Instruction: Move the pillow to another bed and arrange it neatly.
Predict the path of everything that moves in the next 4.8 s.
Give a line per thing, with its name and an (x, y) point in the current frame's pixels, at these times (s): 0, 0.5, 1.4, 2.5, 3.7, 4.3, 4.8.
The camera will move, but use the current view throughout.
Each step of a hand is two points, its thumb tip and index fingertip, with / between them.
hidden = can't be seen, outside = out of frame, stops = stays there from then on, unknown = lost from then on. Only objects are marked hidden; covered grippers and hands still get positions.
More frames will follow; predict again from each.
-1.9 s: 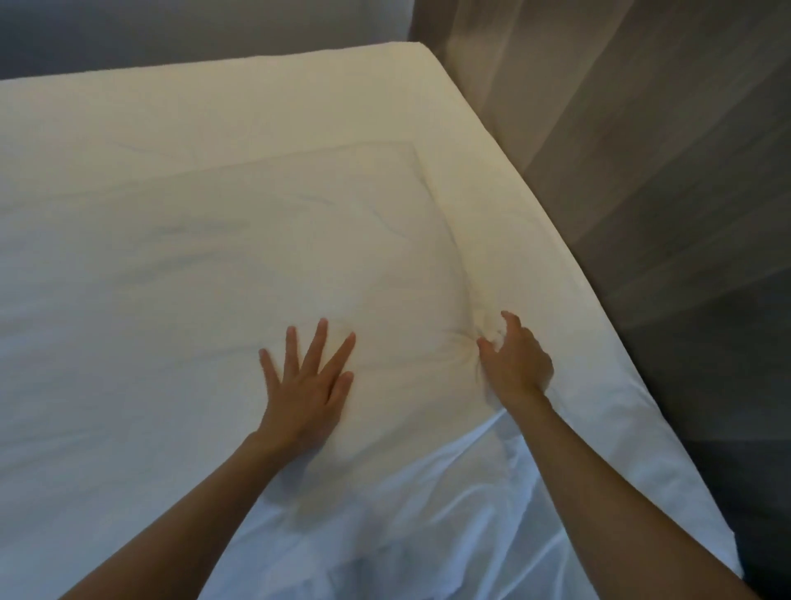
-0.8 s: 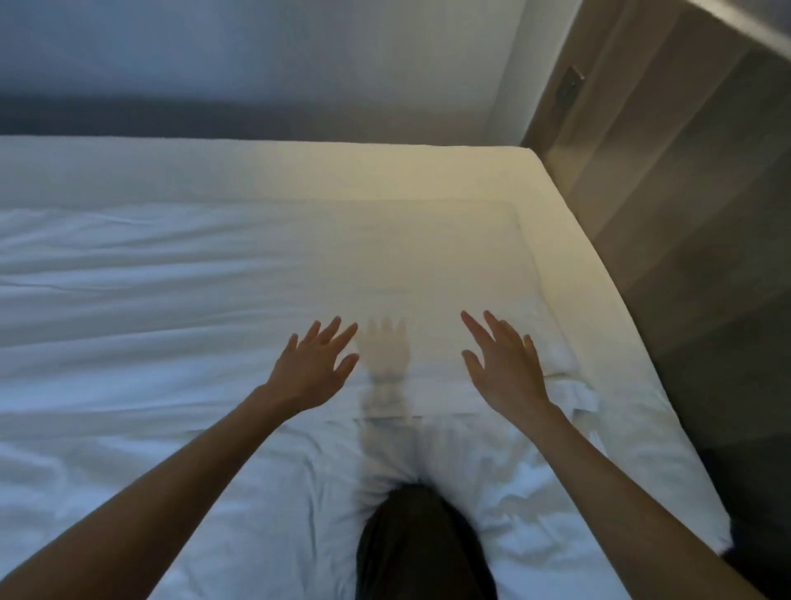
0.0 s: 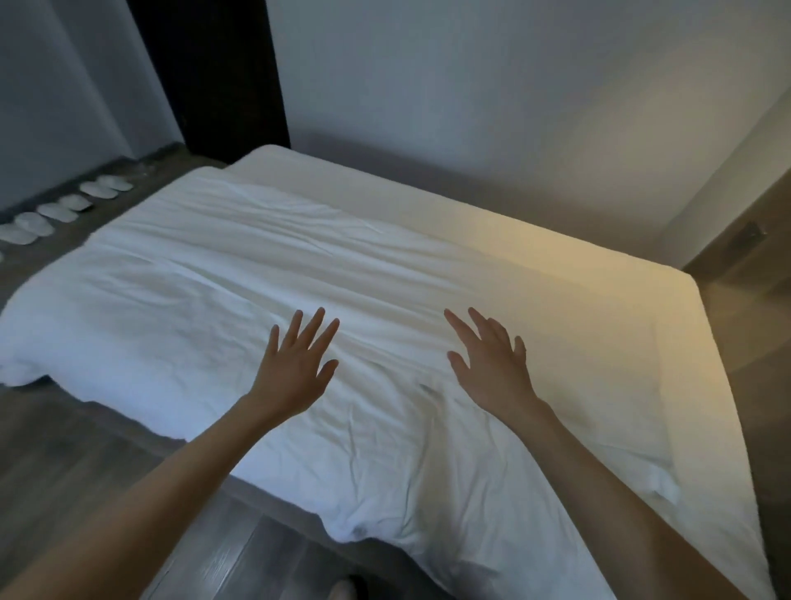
white duvet: (346, 346) (346, 346) (346, 346) (295, 347) (302, 342) (343, 337) (343, 337)
left hand: (336, 357)/(334, 315) (178, 354)/(181, 310) (144, 274)/(157, 254) (158, 299)/(183, 288) (208, 295)/(221, 285) (171, 274)/(193, 249) (260, 427)/(300, 387)
right hand: (452, 348)/(451, 307) (290, 351)/(292, 307) (236, 300)/(248, 285) (268, 324)/(263, 320) (243, 322)/(256, 312) (214, 312)/(228, 279) (298, 549)/(336, 494)

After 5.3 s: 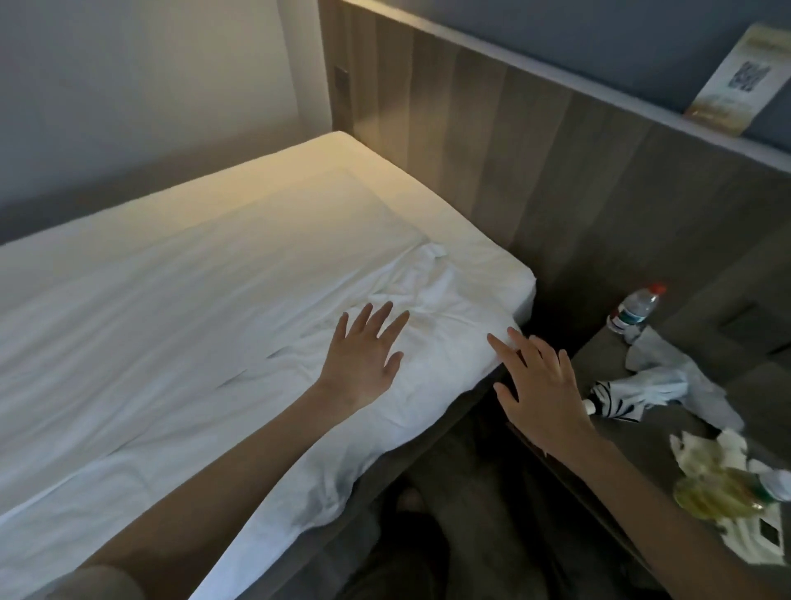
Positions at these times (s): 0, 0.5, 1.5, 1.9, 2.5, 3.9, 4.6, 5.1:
white duvet: (198, 384) (198, 384) (299, 363) (286, 352) (226, 364) (212, 362) (240, 350) (253, 342)
left hand: (400, 347)/(404, 304) (431, 291)/(429, 264) (449, 324)/(432, 303) (499, 310)/(451, 272) (379, 325)/(381, 293) (243, 231)/(246, 218) (301, 258)/(291, 236) (310, 268)/(300, 258)
right hand: (496, 384)/(492, 336) (513, 300)/(513, 272) (480, 311)/(481, 306) (473, 231)/(471, 230) (442, 217)/(441, 188) (375, 185)/(359, 180) (356, 229)/(345, 216) (357, 249)/(347, 236)

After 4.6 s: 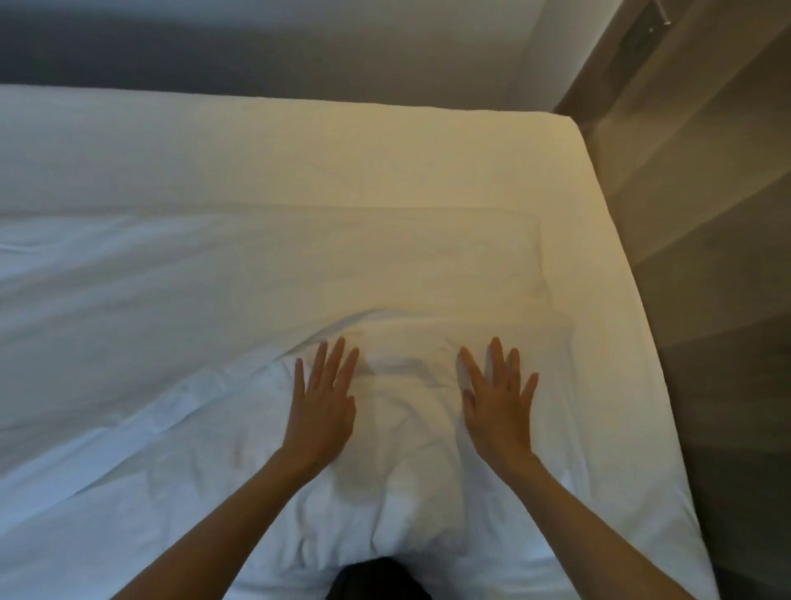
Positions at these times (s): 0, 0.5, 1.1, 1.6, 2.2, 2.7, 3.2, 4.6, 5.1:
white duvet: (247, 371) (276, 355) (259, 358) (64, 396) stops
left hand: (344, 400)/(351, 350) (354, 406)/(354, 370) (347, 443)/(336, 402) (304, 504)/(297, 442) outside unknown
right hand: (469, 391)/(467, 351) (452, 401)/(451, 368) (404, 455)/(405, 415) (499, 513)/(510, 460) outside unknown

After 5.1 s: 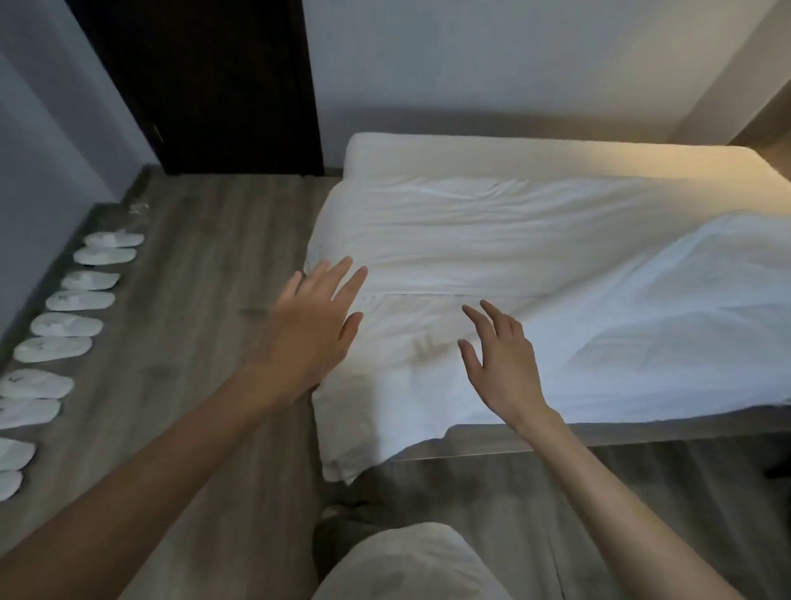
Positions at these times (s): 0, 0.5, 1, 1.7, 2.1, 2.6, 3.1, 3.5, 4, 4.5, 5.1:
white duvet: (556, 278) (556, 278) (556, 278) (556, 278) (473, 277) (475, 275) (476, 238) (474, 262) (473, 258) (439, 213) (424, 195)
left hand: (353, 315)/(353, 275) (279, 212)/(291, 185) (321, 178)/(341, 158) (406, 253)/(428, 247) (428, 297)/(446, 292) (424, 302)/(447, 295) (422, 309)/(434, 323) (413, 327)/(435, 333) (413, 327)/(434, 353) (398, 265)/(398, 281) (363, 214)/(371, 232)
right hand: (465, 341)/(468, 308) (355, 271)/(369, 250) (362, 252)/(384, 240) (418, 332)/(443, 347) (438, 360)/(478, 392) (439, 360)/(447, 377) (391, 333)/(407, 323) (386, 369)/(414, 388) (367, 361)/(379, 379) (343, 296)/(354, 311) (305, 245)/(319, 252)

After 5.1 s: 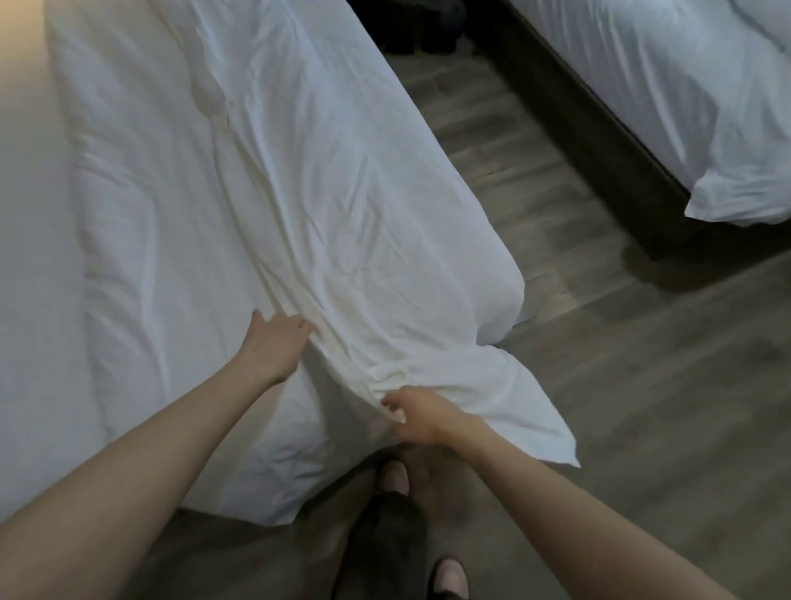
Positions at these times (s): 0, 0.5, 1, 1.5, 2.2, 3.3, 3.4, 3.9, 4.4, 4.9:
white duvet: (247, 210) (253, 275) (261, 279) (279, 319) (260, 285) (261, 268) (253, 267) (253, 266) (252, 269) (255, 279)
left hand: (286, 341)/(312, 322) (353, 419)/(380, 369) (352, 428)/(381, 382) (339, 457)/(361, 429) (326, 428)/(305, 397) (277, 339)/(292, 356) (292, 349)/(303, 366) (294, 337)/(301, 357) (255, 361)/(271, 377) (290, 358)/(283, 361)
right hand: (391, 422)/(381, 400) (453, 452)/(468, 387) (468, 422)/(468, 393) (400, 542)/(404, 531) (456, 465)/(470, 429) (440, 283)/(447, 299) (447, 291)/(449, 302) (433, 297)/(453, 301) (461, 281)/(465, 307) (479, 296)/(469, 287)

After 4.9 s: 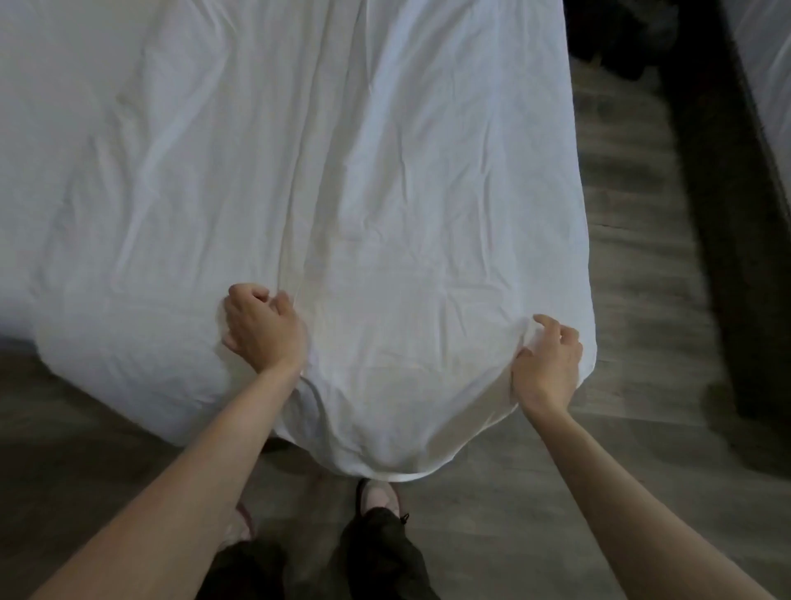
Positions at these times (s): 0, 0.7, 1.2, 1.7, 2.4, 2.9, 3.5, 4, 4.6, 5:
white duvet: (303, 198) (300, 221) (307, 89) stops
left hand: (275, 297)/(266, 296) (361, 409)/(358, 337) (357, 454)/(355, 372) unknown
right hand: (536, 349)/(528, 332) (446, 426)/(437, 337) (456, 481)/(446, 408) unknown

